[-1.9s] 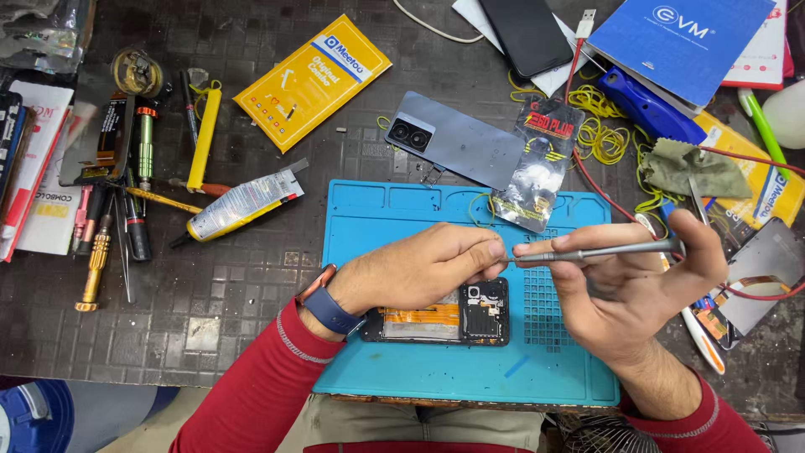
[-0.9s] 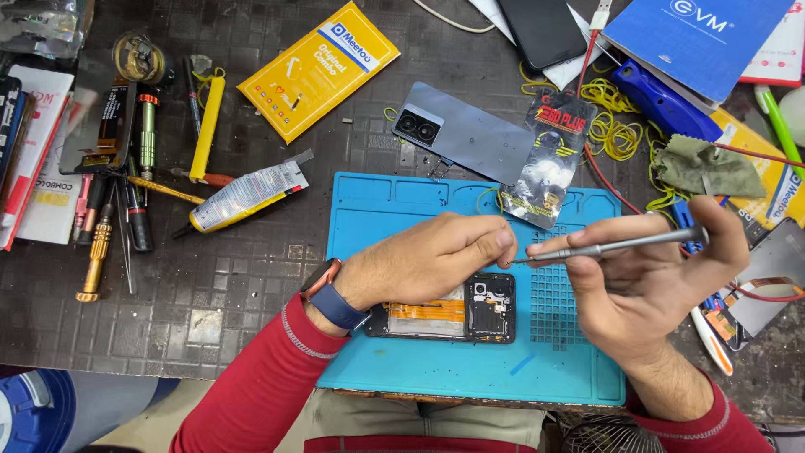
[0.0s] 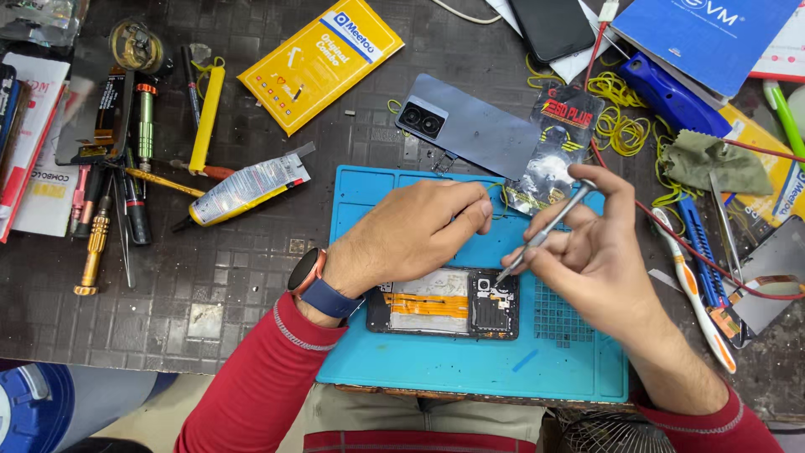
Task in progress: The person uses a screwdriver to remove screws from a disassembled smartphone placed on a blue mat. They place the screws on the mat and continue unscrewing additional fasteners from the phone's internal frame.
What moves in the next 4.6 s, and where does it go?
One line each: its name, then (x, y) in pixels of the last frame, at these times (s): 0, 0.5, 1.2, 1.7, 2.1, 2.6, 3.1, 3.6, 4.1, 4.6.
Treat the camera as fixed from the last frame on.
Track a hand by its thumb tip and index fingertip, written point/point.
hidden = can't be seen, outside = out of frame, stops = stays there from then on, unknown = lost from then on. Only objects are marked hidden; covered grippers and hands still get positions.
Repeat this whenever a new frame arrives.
silver precision screwdriver: (546, 232) (521, 242) (520, 244) (522, 259) (504, 299) (515, 294) (511, 297) (511, 299) (505, 288) (512, 299)
left hand: (486, 209)/(476, 225) (484, 211)/(472, 226) (487, 212)/(473, 226) (484, 213)/(472, 227) (470, 234)/(455, 242) (429, 279)/(431, 260) stops
right hand: (536, 250)/(573, 172) (511, 269)/(540, 186) (511, 268)/(538, 190) (506, 283)/(542, 217) (510, 305)/(522, 289) (502, 305)/(536, 285) (499, 314)/(535, 289) (488, 314)/(531, 287) (502, 304)/(532, 276) (493, 312)/(537, 287)

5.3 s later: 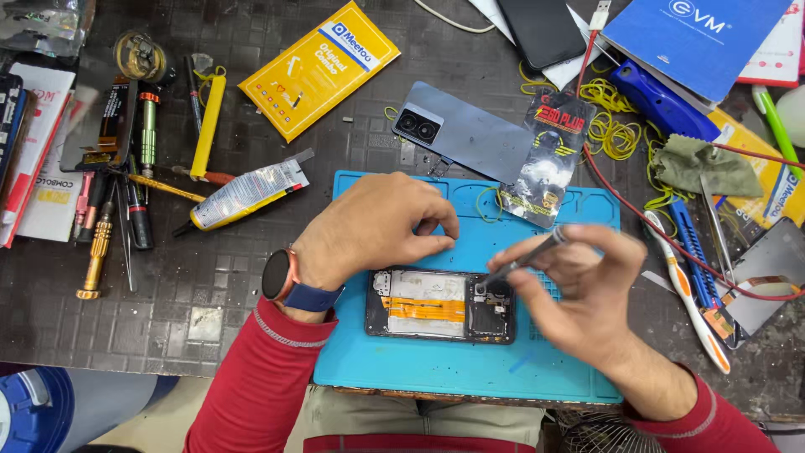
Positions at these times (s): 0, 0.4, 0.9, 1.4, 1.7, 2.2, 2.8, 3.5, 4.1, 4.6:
silver precision screwdriver: (523, 259) (555, 236) (567, 222) (618, 224) (618, 225) (638, 248) (646, 281) (644, 260) (596, 246) (559, 264)
left hand: (446, 243)/(451, 237) (443, 269)/(453, 260) (450, 264)/(447, 257) (505, 249)/(505, 248) (516, 254)/(517, 264) (528, 264)/(527, 274) (523, 264)/(522, 271) (501, 219)/(526, 257) (337, 87)/(381, 167) (323, 84)/(375, 151)
right hand: (512, 273)/(565, 230) (542, 249)/(605, 196) (557, 236)/(634, 167) (608, 228)/(639, 195) (586, 250)/(715, 180) (582, 263)/(747, 219) (569, 282)/(627, 257) (579, 264)/(753, 264) (560, 261)/(686, 218) (525, 276)/(617, 245)

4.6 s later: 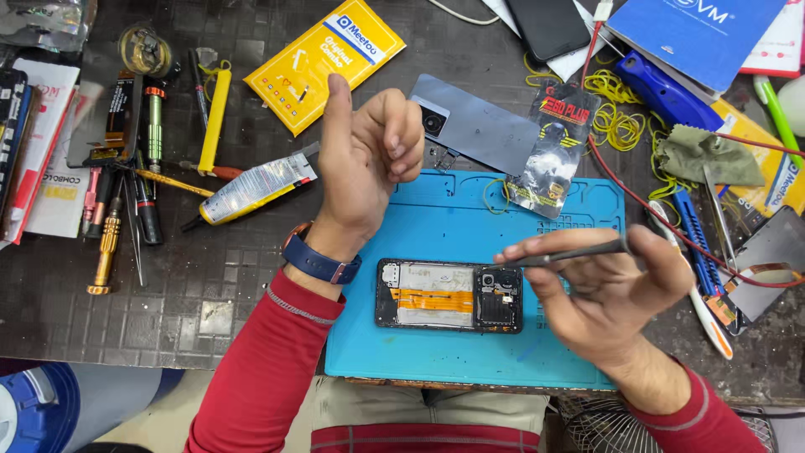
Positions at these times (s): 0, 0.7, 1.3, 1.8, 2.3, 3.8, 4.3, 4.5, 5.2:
silver precision screwdriver: (566, 255) (412, 282) (409, 292) (400, 299) (376, 321) (387, 316) stops
left hand: (328, 76)/(380, 144) (327, 80)/(383, 145) (327, 77)/(383, 144) (326, 80)/(384, 143) (329, 72)/(386, 144) (450, 197)/(448, 185) (453, 198)/(447, 193) (449, 198)/(444, 193) (446, 173)/(445, 174)
right hand: (530, 268)/(625, 236) (408, 293)/(421, 258) (407, 301)/(420, 275) (407, 309)/(408, 285) (382, 330)/(361, 319) (390, 332)/(376, 320) (391, 335)/(372, 323) (398, 338)/(368, 329) (395, 342)/(373, 331)

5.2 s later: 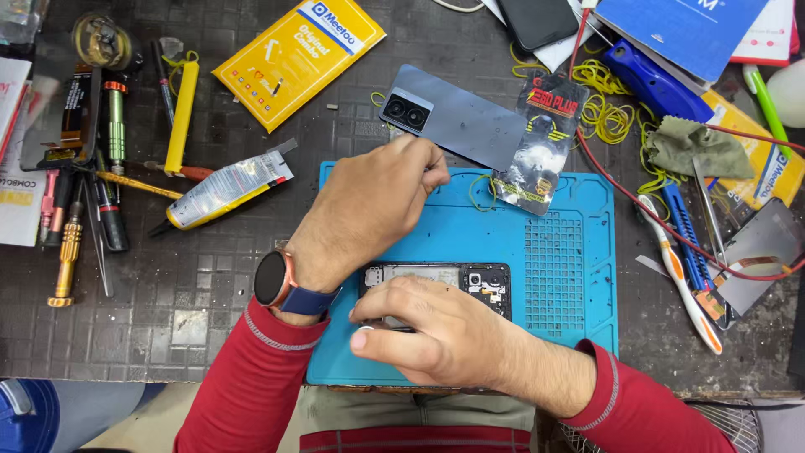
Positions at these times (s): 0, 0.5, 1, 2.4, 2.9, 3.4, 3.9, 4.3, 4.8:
silver precision screwdriver: (370, 327) (370, 327) (367, 331) (341, 310) (356, 315) (345, 317) (347, 320) (346, 316) (346, 322)
left hand: (431, 172)/(430, 173) (464, 216)/(445, 199) (461, 181)/(434, 181) (434, 136)/(417, 151) (432, 131)/(414, 152) stops
right hand: (381, 348)/(357, 339) (380, 347)/(357, 340) (373, 344)/(350, 342) (372, 322)/(338, 309) (366, 324)/(347, 310) (373, 330)/(344, 320) (376, 327)/(343, 319) (365, 324)/(344, 312) (370, 329)/(344, 327)

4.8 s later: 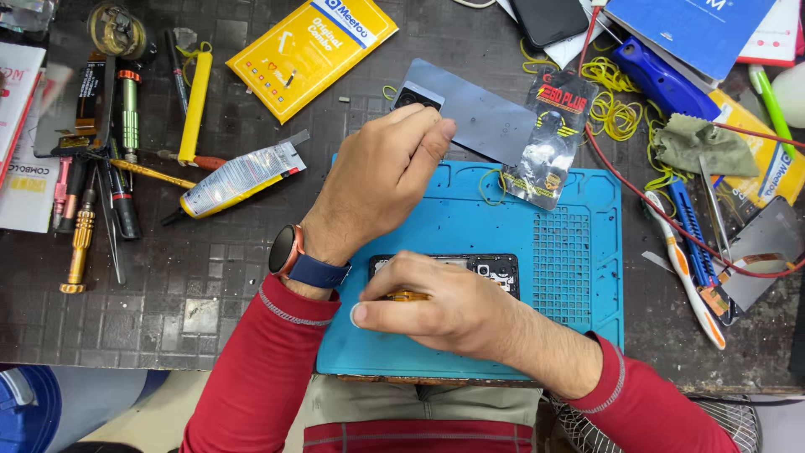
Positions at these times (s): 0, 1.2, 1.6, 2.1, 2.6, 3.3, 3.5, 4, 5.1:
silver precision screwdriver: (358, 313) (357, 312) (365, 325) (641, 139) (598, 164) (599, 167) (599, 167) (605, 165) (609, 266)
left hand: (450, 126)/(425, 144) (453, 125)/(429, 140) (441, 119)/(435, 140) (469, 137)/(465, 167) (478, 157)/(465, 200) (482, 156)/(470, 199) (482, 157)/(471, 201) (481, 154)/(478, 202) (456, 132)/(471, 178)
right hand: (381, 321)/(358, 317) (381, 322)/(351, 316) (387, 331)/(367, 325) (575, 148)/(787, 97) (537, 170)/(707, 137) (538, 175)/(695, 148) (533, 172)/(696, 146) (546, 168)/(720, 127) (564, 270)/(687, 270)

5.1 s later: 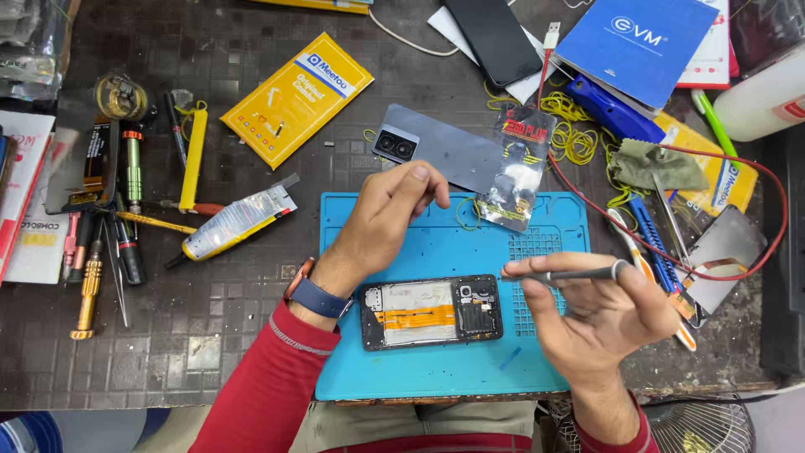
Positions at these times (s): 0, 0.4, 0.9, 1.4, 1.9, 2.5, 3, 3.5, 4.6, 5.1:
silver precision screwdriver: (562, 274) (528, 277) (513, 277) (509, 279) (506, 290) (504, 286) (500, 288) (497, 291) (500, 287) (503, 289)
left hand: (423, 168)/(441, 206) (421, 167)/(440, 204) (421, 167)/(440, 205) (421, 169)/(440, 206) (430, 196)/(422, 202) (446, 272)/(447, 261) (444, 272)/(450, 268) (443, 275)/(456, 268) (458, 212)/(460, 211) (456, 201)/(450, 224)
right hand: (529, 282)/(619, 272) (504, 286)/(570, 256) (492, 288)/(544, 261) (490, 290)/(539, 264) (489, 297)/(533, 281) (492, 295)/(537, 274) (493, 300)/(530, 282) (476, 297)/(522, 281) (493, 297)/(528, 277) (496, 301)/(535, 284)

